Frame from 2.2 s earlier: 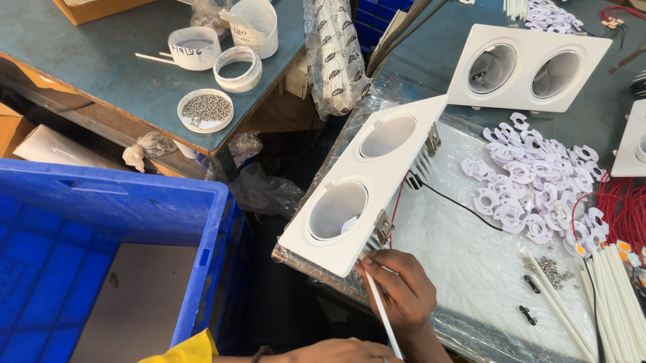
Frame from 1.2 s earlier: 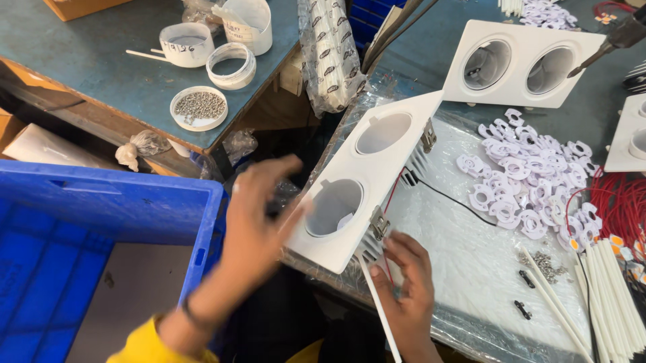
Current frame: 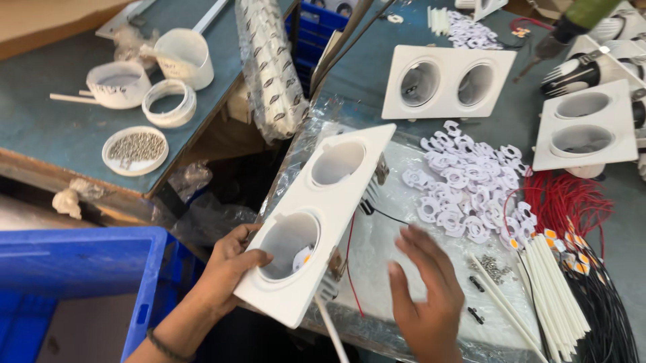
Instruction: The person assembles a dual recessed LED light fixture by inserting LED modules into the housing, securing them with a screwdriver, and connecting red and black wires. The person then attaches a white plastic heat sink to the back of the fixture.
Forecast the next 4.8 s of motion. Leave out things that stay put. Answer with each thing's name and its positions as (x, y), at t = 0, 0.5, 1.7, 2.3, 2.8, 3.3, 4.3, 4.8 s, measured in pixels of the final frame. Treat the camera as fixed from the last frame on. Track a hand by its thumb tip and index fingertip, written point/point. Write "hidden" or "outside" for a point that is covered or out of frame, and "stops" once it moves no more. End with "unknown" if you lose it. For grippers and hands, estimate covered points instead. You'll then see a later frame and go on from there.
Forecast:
white dual recessed light fixture: (317, 217) (363, 253) (321, 231) stops
white wire sleeve: (508, 315) (508, 315) (508, 315) (503, 294) (508, 296) (479, 337) (481, 337) (474, 334)
red and black wire pair: (368, 220) hidden (435, 286) (416, 291) (420, 292) (445, 280) (440, 281) (430, 280)
left hand: (268, 258)/(268, 233) (289, 297)/(285, 253) (379, 313)/(381, 314) (373, 296)/(377, 299) (388, 302)/(394, 303) (404, 285)/(405, 292) (403, 283)/(405, 287) (409, 292)/(409, 291)
right hand: (397, 271)/(403, 257) (400, 266)/(408, 249) (390, 345)/(379, 346) (489, 291)/(487, 285) (501, 301)/(493, 278) (471, 343)/(470, 328) (478, 347)/(478, 331) (474, 346)/(475, 330)

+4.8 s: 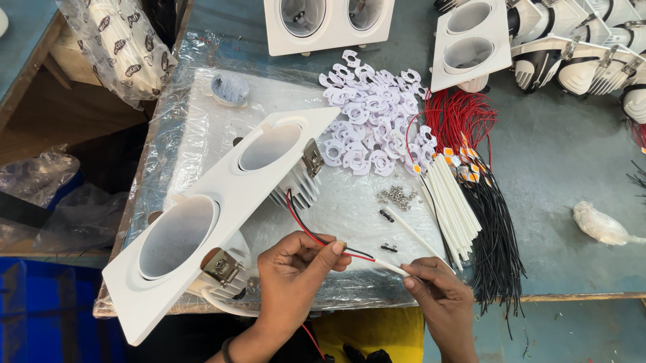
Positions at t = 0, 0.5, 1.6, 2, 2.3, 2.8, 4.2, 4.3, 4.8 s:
white dual recessed light fixture: (224, 205) (224, 205) (224, 205) (224, 205) (224, 205) (224, 205) (254, 197) (256, 198) (277, 230)
white wire sleeve: (402, 272) (392, 275) (345, 267) (322, 262) (318, 255) (322, 252) (321, 245) stops
red and black wire pair: (321, 240) (321, 233) (378, 305) (355, 312) (299, 197) (306, 199) (343, 309) (343, 309) hidden
left hand: (335, 247)/(336, 245) (346, 250)/(345, 252) (296, 233)/(321, 220) (333, 321)/(337, 301) (328, 323)/(328, 302) (338, 316)/(342, 301) (277, 134)/(257, 144) (285, 135)/(263, 138) (296, 152)/(269, 120)
right hand: (406, 280)/(405, 266) (402, 287)/(400, 272) (316, 239)/(309, 233) (284, 228)/(289, 218) (295, 216)/(293, 211) (290, 216)/(295, 208) (292, 206)/(328, 160) (288, 201)/(315, 163) (326, 209)/(343, 174)

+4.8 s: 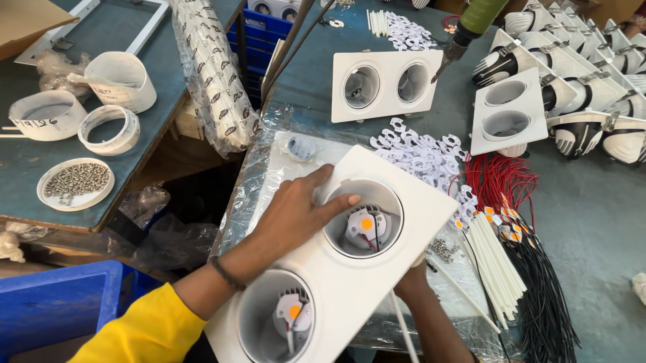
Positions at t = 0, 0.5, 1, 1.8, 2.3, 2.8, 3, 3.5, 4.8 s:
white dual recessed light fixture: (328, 267) (322, 271) (320, 269) (313, 261) (338, 285) (347, 326) (347, 323) (348, 303) (342, 297)
white wire sleeve: (404, 328) (404, 328) (393, 329) (380, 322) (406, 346) outside outside outside (406, 356)
left hand: (356, 201)/(331, 172) (354, 200)/(335, 174) (354, 202)/(336, 173) (346, 196)/(324, 175) (371, 222)/(354, 189) (381, 252)/(375, 207) (385, 248)/(378, 205) (397, 245)/(383, 220) (399, 276)/(392, 274)
right hand: (370, 251)/(387, 220) (361, 275)/(372, 228) (385, 293)/(382, 276) (376, 256)/(372, 263) (397, 300)/(403, 289) (408, 325)/(411, 311) (409, 327)/(400, 318) (405, 335)/(405, 318) outside

